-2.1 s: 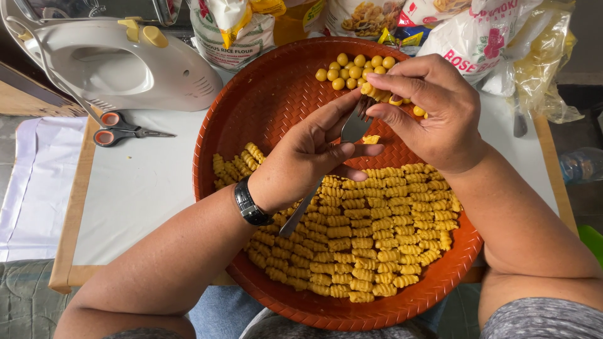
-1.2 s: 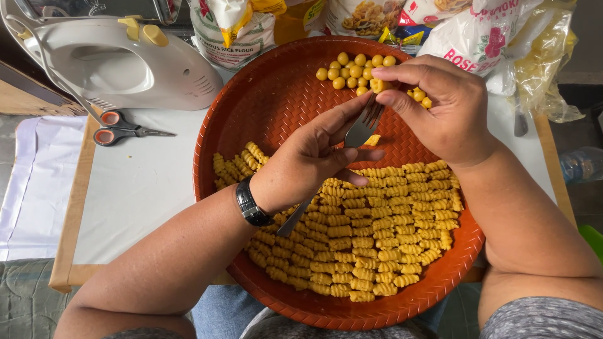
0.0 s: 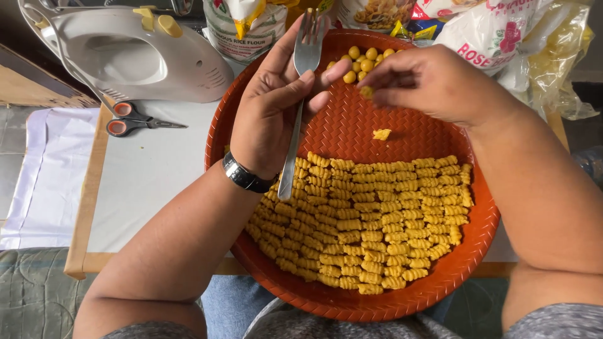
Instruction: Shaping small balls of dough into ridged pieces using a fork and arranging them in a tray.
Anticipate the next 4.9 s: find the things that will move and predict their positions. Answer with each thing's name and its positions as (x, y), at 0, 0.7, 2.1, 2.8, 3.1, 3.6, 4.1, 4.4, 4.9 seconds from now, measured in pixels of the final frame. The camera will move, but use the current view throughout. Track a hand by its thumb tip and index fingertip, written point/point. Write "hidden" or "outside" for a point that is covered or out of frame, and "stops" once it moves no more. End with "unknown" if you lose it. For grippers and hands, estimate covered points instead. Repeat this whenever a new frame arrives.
metal fork: (300, 105) (304, 104) (314, 122) (318, 126) (320, 137) (325, 140) (321, 141) (318, 135) (322, 147)
small yellow dough piece: hidden hidden hidden (398, 54) (409, 35) (391, 62) (410, 53) (404, 58) (358, 94)
left hand: (315, 81)/(304, 21) (318, 84)/(310, 21) (333, 101)/(335, 50) (339, 99)/(346, 59) (346, 114)/(355, 66) (355, 122)/(368, 79) (351, 113)/(363, 80) (346, 104)/(353, 72) (353, 112)/(371, 86)
right hand: (371, 104)/(359, 84) (301, 135)/(295, 126) (395, 64)/(396, 62) (398, 61)/(392, 40) (410, 39)/(407, 23) (397, 72)/(368, 67) (415, 62)/(393, 68) (410, 69)/(389, 67) (372, 94)/(356, 85)

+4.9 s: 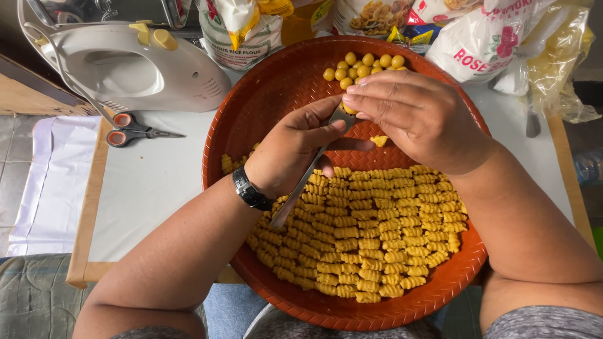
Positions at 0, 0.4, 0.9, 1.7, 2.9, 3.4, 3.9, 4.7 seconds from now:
small yellow dough piece: (350, 106) (340, 100) (347, 102) (359, 106) (350, 101) (350, 91) (347, 96) (351, 97)
left hand: (345, 124)/(364, 97) (338, 118)/(357, 85) (341, 122)/(360, 88) (349, 132)/(368, 91) (344, 124)/(363, 83) stops
right hand: (363, 106)/(346, 98) (370, 106)/(337, 95) (376, 109)/(332, 99) (371, 115)/(355, 68) (368, 120)/(345, 80) (377, 117)/(359, 59) (364, 123)/(343, 77) (370, 113)/(348, 75)

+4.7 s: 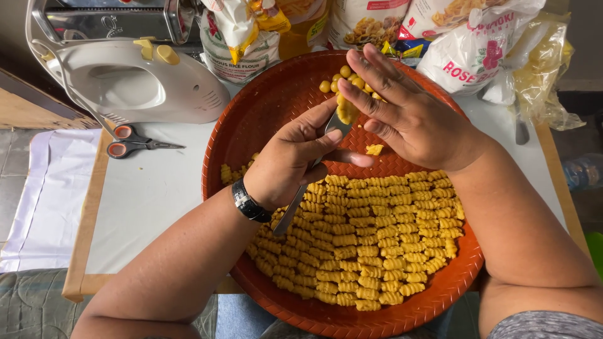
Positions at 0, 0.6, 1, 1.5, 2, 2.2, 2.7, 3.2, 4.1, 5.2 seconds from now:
metal fork: (316, 162) (316, 162) (317, 163) (321, 164) (329, 170) (330, 170) (330, 169) (331, 169) (324, 163) (328, 169)
small yellow dough piece: (347, 107) (346, 107) (348, 106) (356, 105) (367, 111) (366, 111) (362, 106) (360, 104) (356, 95) (361, 103)
left hand: (343, 134)/(356, 91) (344, 134)/(356, 90) (344, 134)/(355, 89) (346, 140)/(366, 100) (355, 156)/(366, 104) (357, 156)/(368, 107) (357, 149)/(363, 97) (356, 149)/(360, 97) (349, 142)/(360, 108) (355, 150)/(360, 96)
right hand: (365, 122)/(344, 87) (363, 124)/(341, 92) (366, 126)/(339, 101) (377, 128)/(374, 52) (356, 127)/(369, 52) (352, 138)/(366, 56) (354, 135)/(362, 86) (357, 126)/(365, 105) (380, 101)/(370, 91) (357, 123)/(360, 98)

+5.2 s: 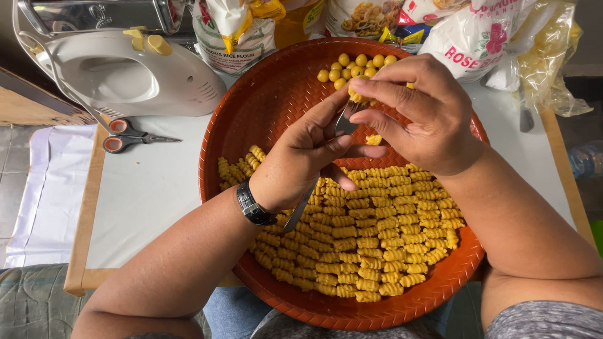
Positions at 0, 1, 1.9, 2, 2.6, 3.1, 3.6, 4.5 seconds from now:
metal fork: (325, 160) (327, 161) (329, 163) (329, 163) (331, 160) (330, 158) (313, 143) (278, 111)
small yellow dough piece: (358, 91) (363, 90) (368, 87) (366, 86) (370, 78) (373, 73) (388, 59) hidden
left hand: (352, 140)/(357, 85) (353, 141)/(359, 85) (353, 145)/(358, 88) (353, 146)/(359, 88) (353, 146)/(360, 89) (354, 146)/(362, 87) (336, 128)/(335, 62) (290, 91)/(281, 20)
right hand: (354, 112)/(356, 86) (361, 108)/(363, 74) (369, 97)/(369, 70) (370, 91)/(370, 72) (380, 84)/(372, 64) (384, 82)/(369, 54) (393, 65)/(377, 46) (183, 143)/(160, 152)

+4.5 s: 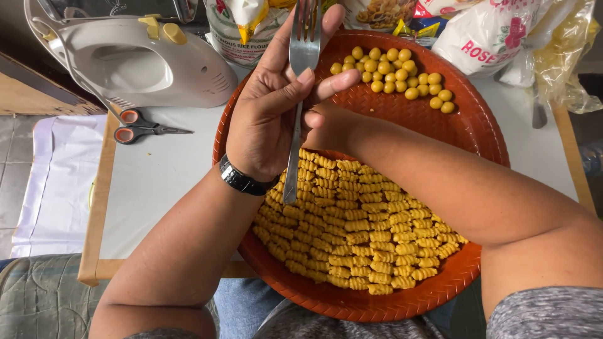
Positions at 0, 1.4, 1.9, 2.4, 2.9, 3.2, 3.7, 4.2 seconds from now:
metal fork: (299, 100) (325, 127) (326, 132) (326, 144) (321, 144) (327, 137) (329, 140) (332, 139)
small yellow dough piece: hidden hidden (403, 55) (356, 84) (360, 78) (362, 75) (363, 83) (365, 80)
left hand: (313, 79)/(304, 6) (347, 97)/(350, 51) (349, 101)/(354, 57) (355, 105)/(366, 67) (348, 103)/(357, 62) (351, 105)/(361, 64) (356, 110)/(366, 68) (358, 110)/(369, 64)
right hand: (194, 133)/(170, 142) (408, 71)/(399, 63) (404, 64)/(407, 54) (375, 89)/(356, 74) (373, 98)/(347, 71) (400, 74)/(378, 52) (401, 77)/(363, 63) (406, 74)/(371, 57)

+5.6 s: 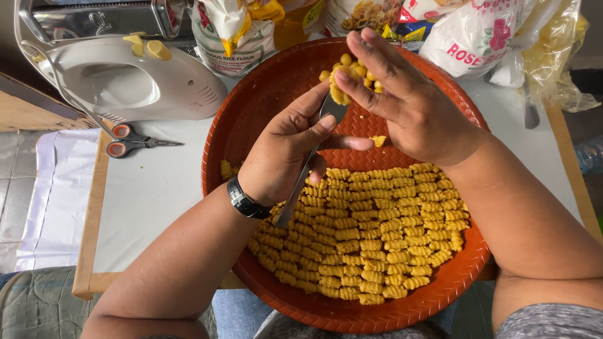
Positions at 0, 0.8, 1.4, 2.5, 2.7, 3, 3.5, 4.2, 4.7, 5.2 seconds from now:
small yellow dough piece: (341, 88) (361, 102) (363, 109) (354, 98) (355, 101) (347, 95) (348, 92) (342, 87) (342, 83) (348, 84)
left hand: (334, 119)/(344, 74) (346, 135)/(358, 88) (347, 138)/(361, 94) (343, 130)/(358, 85) (343, 132)/(358, 86) (339, 126)/(352, 81) (339, 125)/(356, 85) (332, 119)/(353, 87) (333, 124)/(353, 87) (338, 128)/(357, 91)
right hand: (376, 90)/(336, 78) (394, 71)/(355, 63) (396, 86)/(355, 90) (390, 79)/(360, 73) (389, 81)/(351, 78) (384, 82)/(350, 80) (379, 85)/(347, 74) (369, 105)/(323, 110) (394, 96)/(328, 99) (380, 94)/(341, 94)

